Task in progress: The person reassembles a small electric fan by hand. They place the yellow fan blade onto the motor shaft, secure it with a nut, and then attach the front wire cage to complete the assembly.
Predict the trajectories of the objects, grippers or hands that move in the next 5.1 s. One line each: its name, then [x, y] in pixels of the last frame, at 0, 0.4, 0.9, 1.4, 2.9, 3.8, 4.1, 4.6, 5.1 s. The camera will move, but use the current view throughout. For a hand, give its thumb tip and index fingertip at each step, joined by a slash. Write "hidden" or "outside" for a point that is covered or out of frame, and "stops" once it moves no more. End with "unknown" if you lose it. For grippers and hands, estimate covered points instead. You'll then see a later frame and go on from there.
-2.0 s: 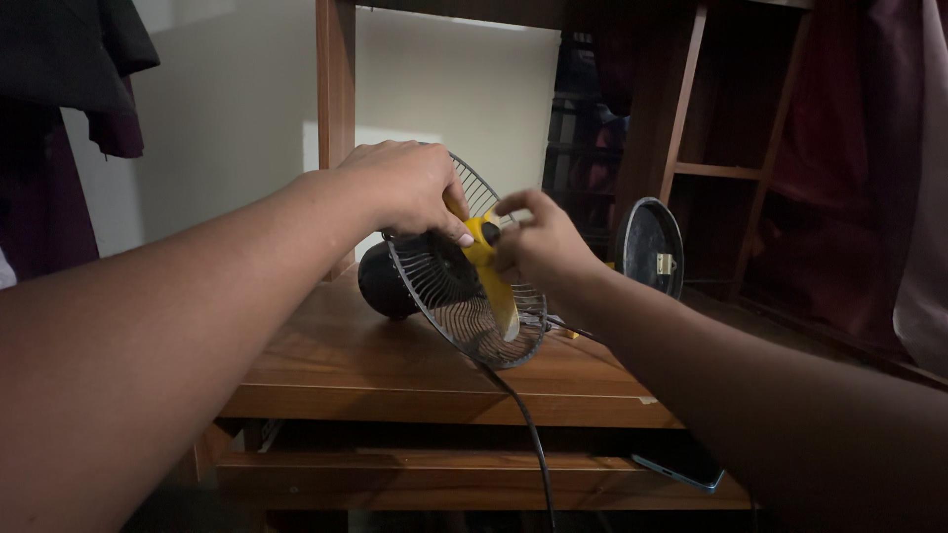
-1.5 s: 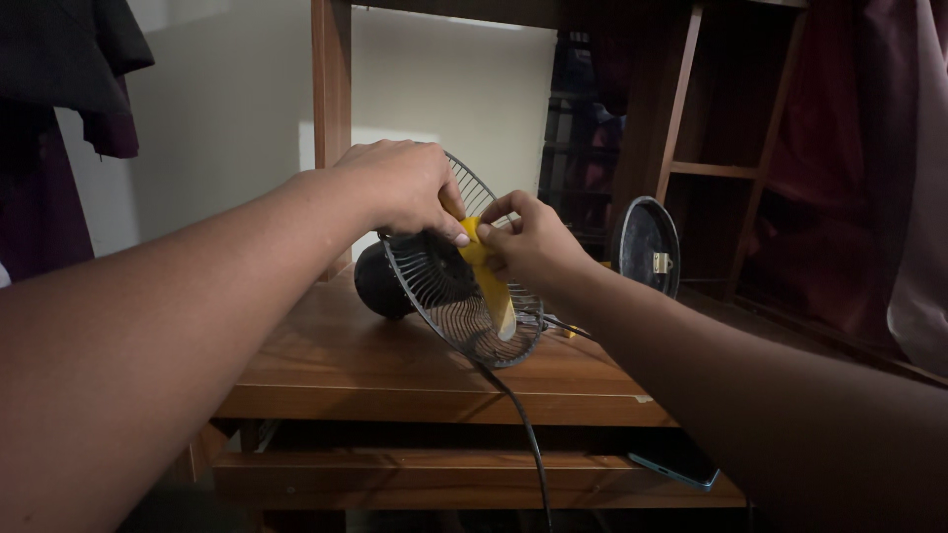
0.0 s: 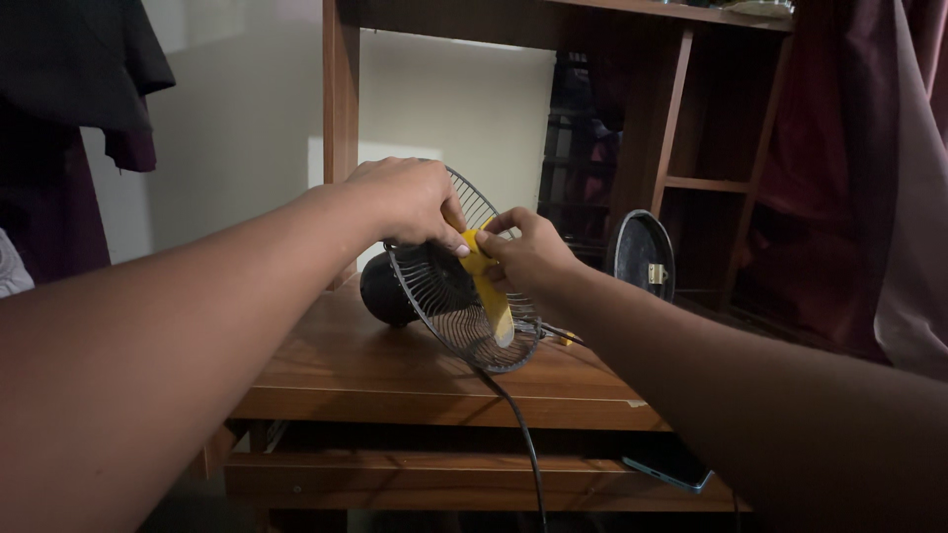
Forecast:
right hand: [478, 234]/[488, 238] [483, 231]/[495, 232] [479, 244]/[481, 237] [482, 241]/[493, 245] [494, 230]/[507, 245] [490, 245]/[494, 241] stops

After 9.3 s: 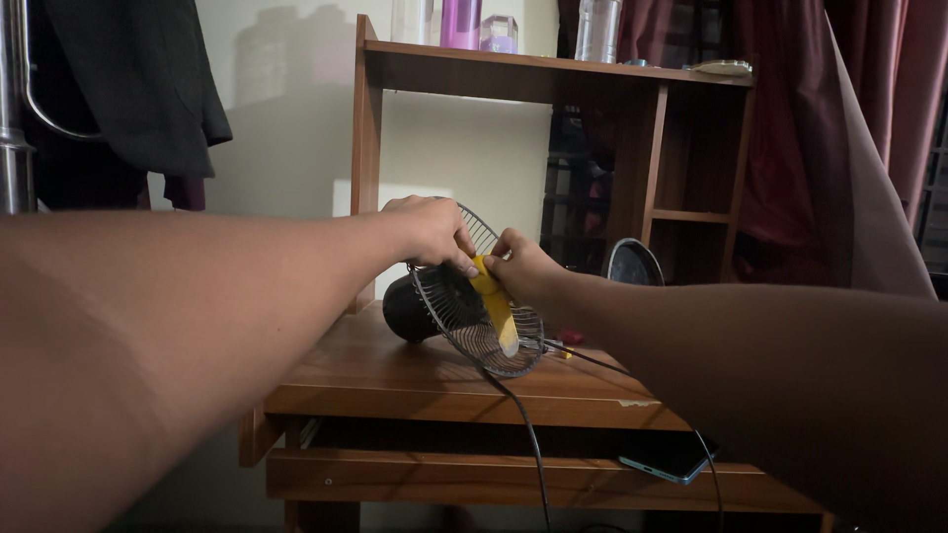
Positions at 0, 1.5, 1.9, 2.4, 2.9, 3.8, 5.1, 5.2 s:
small electric fan with black motor and rear cage: [450, 298] [444, 295] [439, 294] [437, 293] [432, 293] stops
yellow fan blade: [487, 284] [471, 276] [465, 276] [465, 273] [457, 274] stops
front wire cage: hidden [540, 310] [537, 309] [537, 307] [536, 305] [551, 240] [518, 239] [494, 264]
left hand: [473, 279]/[469, 257] [452, 273]/[445, 256] [451, 267]/[441, 257] [452, 256]/[440, 238] [444, 270]/[418, 234] [442, 250]/[417, 242] [401, 221]/[384, 192] [386, 206]/[386, 199]
right hand: [486, 257]/[493, 261] [566, 345]/[563, 344] [562, 330]/[564, 314] [546, 325]/[555, 304] [555, 307]/[564, 297] [585, 229]/[584, 241] [619, 257]/[603, 256] [596, 268]/[588, 269]

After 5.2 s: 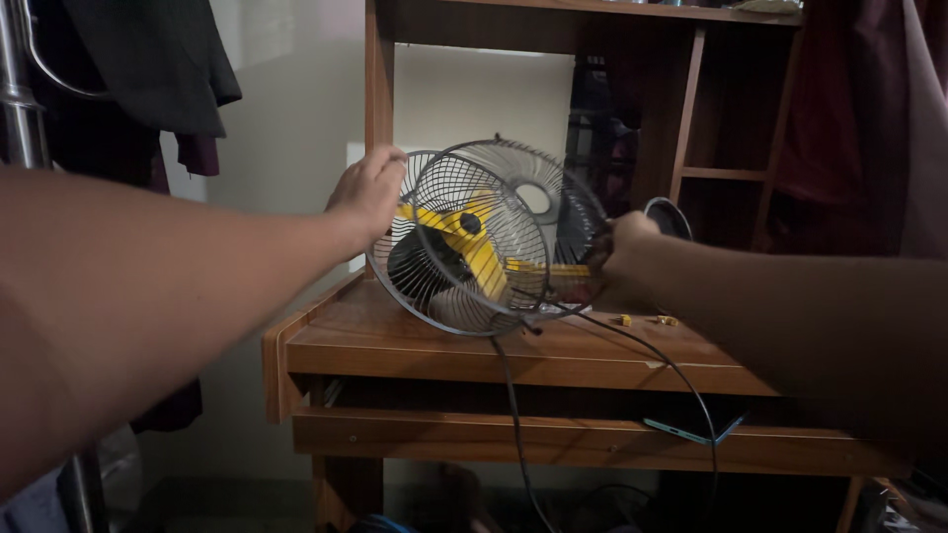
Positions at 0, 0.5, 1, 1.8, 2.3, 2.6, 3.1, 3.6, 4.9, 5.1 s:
front wire cage: [511, 227] [476, 242] [471, 244] [471, 245] [475, 244] [472, 246] [462, 243] [448, 238] [454, 241] [456, 240]
left hand: [398, 165]/[398, 159] [395, 174]/[355, 160] [421, 177]/[385, 164] [427, 170]/[410, 179] [449, 186]/[413, 198] [445, 189]/[414, 201] [426, 188]/[415, 213] [402, 189]/[398, 210] [416, 185]/[417, 224] [417, 184]/[406, 228]
right hand: [618, 230]/[610, 231] [579, 247]/[570, 250] [547, 218]/[556, 248] [556, 229]/[559, 270] [559, 234]/[588, 273] [557, 236]/[560, 278] [557, 246]/[540, 261] [552, 261]/[526, 264] [553, 260]/[530, 269] [559, 263]/[537, 269]

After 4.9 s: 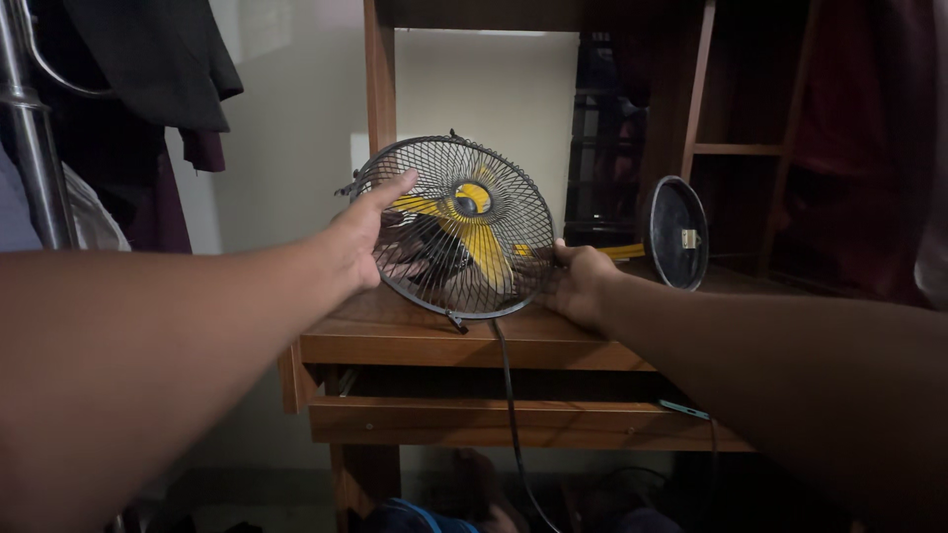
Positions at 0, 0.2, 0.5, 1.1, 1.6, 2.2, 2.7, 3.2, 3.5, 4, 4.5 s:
left hand: [417, 170]/[420, 210] [418, 169]/[409, 214] [413, 173]/[420, 207] [412, 176]/[415, 206] [414, 174]/[419, 203] [422, 176]/[416, 209] [417, 172]/[411, 204] [421, 173]/[407, 209] [424, 169]/[411, 204] [415, 162]/[387, 205] [413, 168]/[378, 200]
right hand: [559, 243]/[535, 253] [565, 246]/[543, 252] [565, 238]/[541, 247] [563, 239]/[541, 247] [567, 241]/[525, 253] [563, 250]/[531, 260] [570, 248]/[554, 252] [573, 246]/[564, 255] [560, 213]/[558, 245] [522, 222]/[559, 241] [517, 216]/[576, 253]

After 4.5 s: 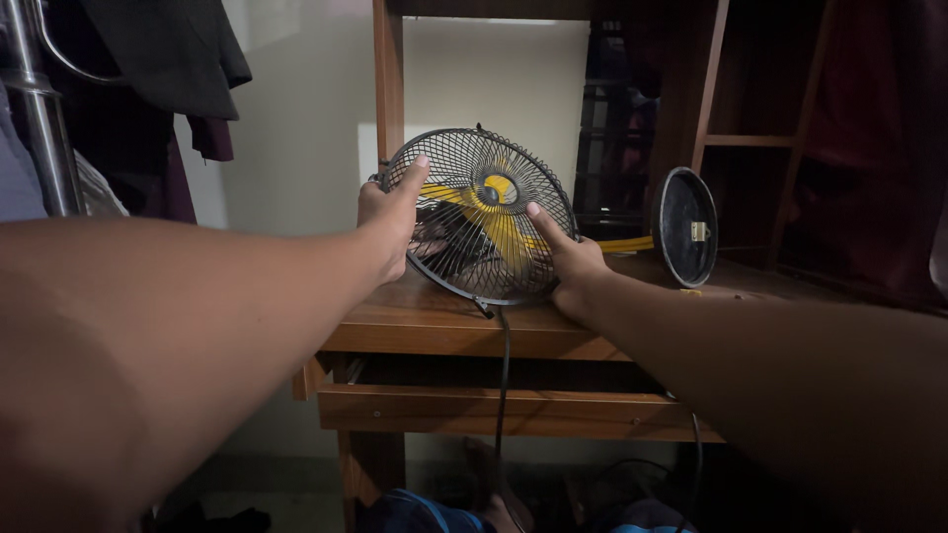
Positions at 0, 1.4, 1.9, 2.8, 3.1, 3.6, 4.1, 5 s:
small electric fan with black motor and rear cage: [472, 228] [474, 227] [472, 228] [471, 216] [477, 223] [492, 226] [501, 223] [505, 220]
yellow fan blade: [486, 204] [487, 202] [488, 203] [481, 191] [482, 200] [499, 204] [508, 199] [517, 198]
front wire cage: [481, 215] [484, 214] [484, 215] [475, 200] [479, 211] [495, 214] [504, 210] [511, 210]
left hand: [423, 158]/[386, 190] [437, 168]/[409, 208] [462, 192]/[402, 197] [415, 191]/[418, 223] [403, 195]/[414, 211] [395, 199]/[423, 215] [426, 227]/[437, 237] [430, 234]/[434, 242]
right hand: [527, 208]/[583, 246] [526, 209]/[582, 242] [528, 210]/[586, 244] [558, 216]/[560, 239] [556, 202]/[549, 233] [572, 200]/[564, 237] [573, 209]/[561, 224] [584, 211]/[571, 227]

